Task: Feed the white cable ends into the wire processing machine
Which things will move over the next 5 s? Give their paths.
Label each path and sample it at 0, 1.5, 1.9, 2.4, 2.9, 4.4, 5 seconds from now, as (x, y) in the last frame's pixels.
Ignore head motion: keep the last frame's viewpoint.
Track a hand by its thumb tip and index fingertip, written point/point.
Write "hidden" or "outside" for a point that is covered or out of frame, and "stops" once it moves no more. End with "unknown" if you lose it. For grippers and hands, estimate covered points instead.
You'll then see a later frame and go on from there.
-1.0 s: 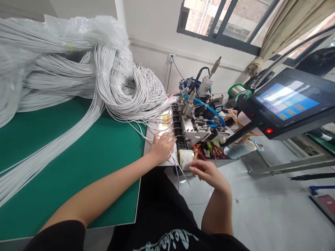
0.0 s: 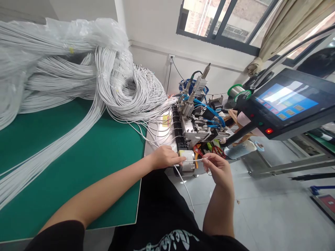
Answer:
white cable: (192, 161) (184, 145) (183, 145) (183, 145) (175, 129) stops
white cable: (185, 187) (183, 172) (185, 170) (186, 171) (181, 175) (190, 151) (186, 147)
left hand: (182, 163)/(185, 159) (171, 149)/(181, 145) (170, 148)/(179, 144) (172, 146)/(179, 145) (169, 149)/(176, 145) (178, 151)/(174, 154) (172, 149)/(178, 146)
right hand: (204, 159)/(203, 158) (192, 146)/(191, 147) (192, 145)/(192, 147) (190, 145)/(192, 149) (197, 148)/(197, 153) (208, 149)/(203, 147) (194, 146)/(193, 147)

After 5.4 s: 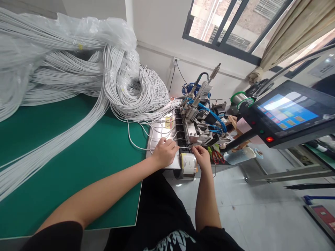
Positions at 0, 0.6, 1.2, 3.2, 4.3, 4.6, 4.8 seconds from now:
white cable: (185, 148) (184, 147) (179, 139) (179, 139) hidden hidden hidden
bunch of white cables with metal connectors: (169, 107) (169, 107) (169, 107) (178, 73) (195, 162) stops
left hand: (174, 150)/(178, 148) (172, 150)/(177, 147) (171, 149)/(174, 141) (177, 85)/(177, 94) (186, 157)/(174, 154) (184, 158)/(173, 154) (182, 159)/(173, 154)

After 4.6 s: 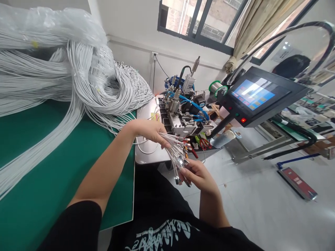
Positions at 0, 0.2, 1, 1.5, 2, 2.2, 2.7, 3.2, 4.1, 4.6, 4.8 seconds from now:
left hand: (170, 148)/(160, 147) (168, 150)/(159, 146) (166, 151)/(160, 147) (165, 151)/(159, 147) (166, 151)/(160, 148) (166, 151)/(160, 148) (166, 150)/(159, 147) (166, 150)/(160, 148) (166, 150)/(158, 147) (170, 148)/(158, 145) (173, 141)/(158, 145)
right hand: (181, 169)/(181, 176) (179, 173)/(179, 177) (177, 174)/(177, 179) (177, 176)/(175, 179) (175, 176)/(175, 181) (175, 176)/(173, 181) (175, 175)/(173, 181) (176, 175)/(173, 182) (182, 167)/(181, 175) stops

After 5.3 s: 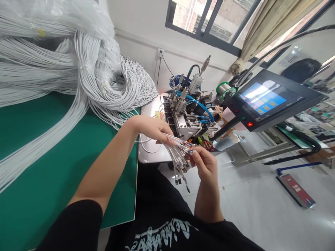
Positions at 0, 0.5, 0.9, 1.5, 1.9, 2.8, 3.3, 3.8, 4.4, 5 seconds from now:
left hand: (177, 145)/(162, 146) (175, 148)/(164, 149) (172, 149)/(163, 150) (172, 150)/(160, 147) (174, 151)/(159, 147) (180, 149)/(160, 144) (181, 150)/(161, 142) (180, 150)/(161, 142) (173, 154)/(165, 150) (173, 154)/(164, 149)
right hand: (194, 153)/(189, 154) (190, 158)/(187, 158) (188, 160)/(186, 158) (183, 156)/(179, 154) (185, 155)/(180, 158) (181, 155)/(182, 162) (182, 155)/(179, 160) (177, 166)/(179, 157) (186, 158)/(184, 155) (188, 159)/(186, 153)

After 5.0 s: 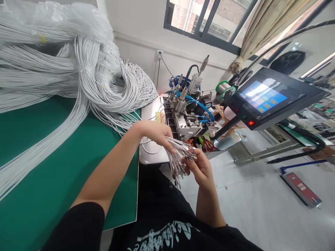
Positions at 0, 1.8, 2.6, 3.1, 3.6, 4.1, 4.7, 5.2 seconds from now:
bunch of white cables with metal connectors: (177, 153) (9, 118) (136, 77) hidden hidden hidden hidden hidden
bundle of white cables with bare ends: (44, 148) (44, 148) (44, 148) (44, 148) outside outside outside outside
left hand: (174, 155)/(164, 151) (45, 98)/(62, 145) (142, 78)/(135, 71) (124, 105)/(123, 95) (85, 129)/(67, 120) (85, 121)/(75, 114) (86, 120)/(77, 123) (88, 121)/(83, 126)
right hand: (189, 159)/(187, 153) (174, 153)/(173, 151) unknown

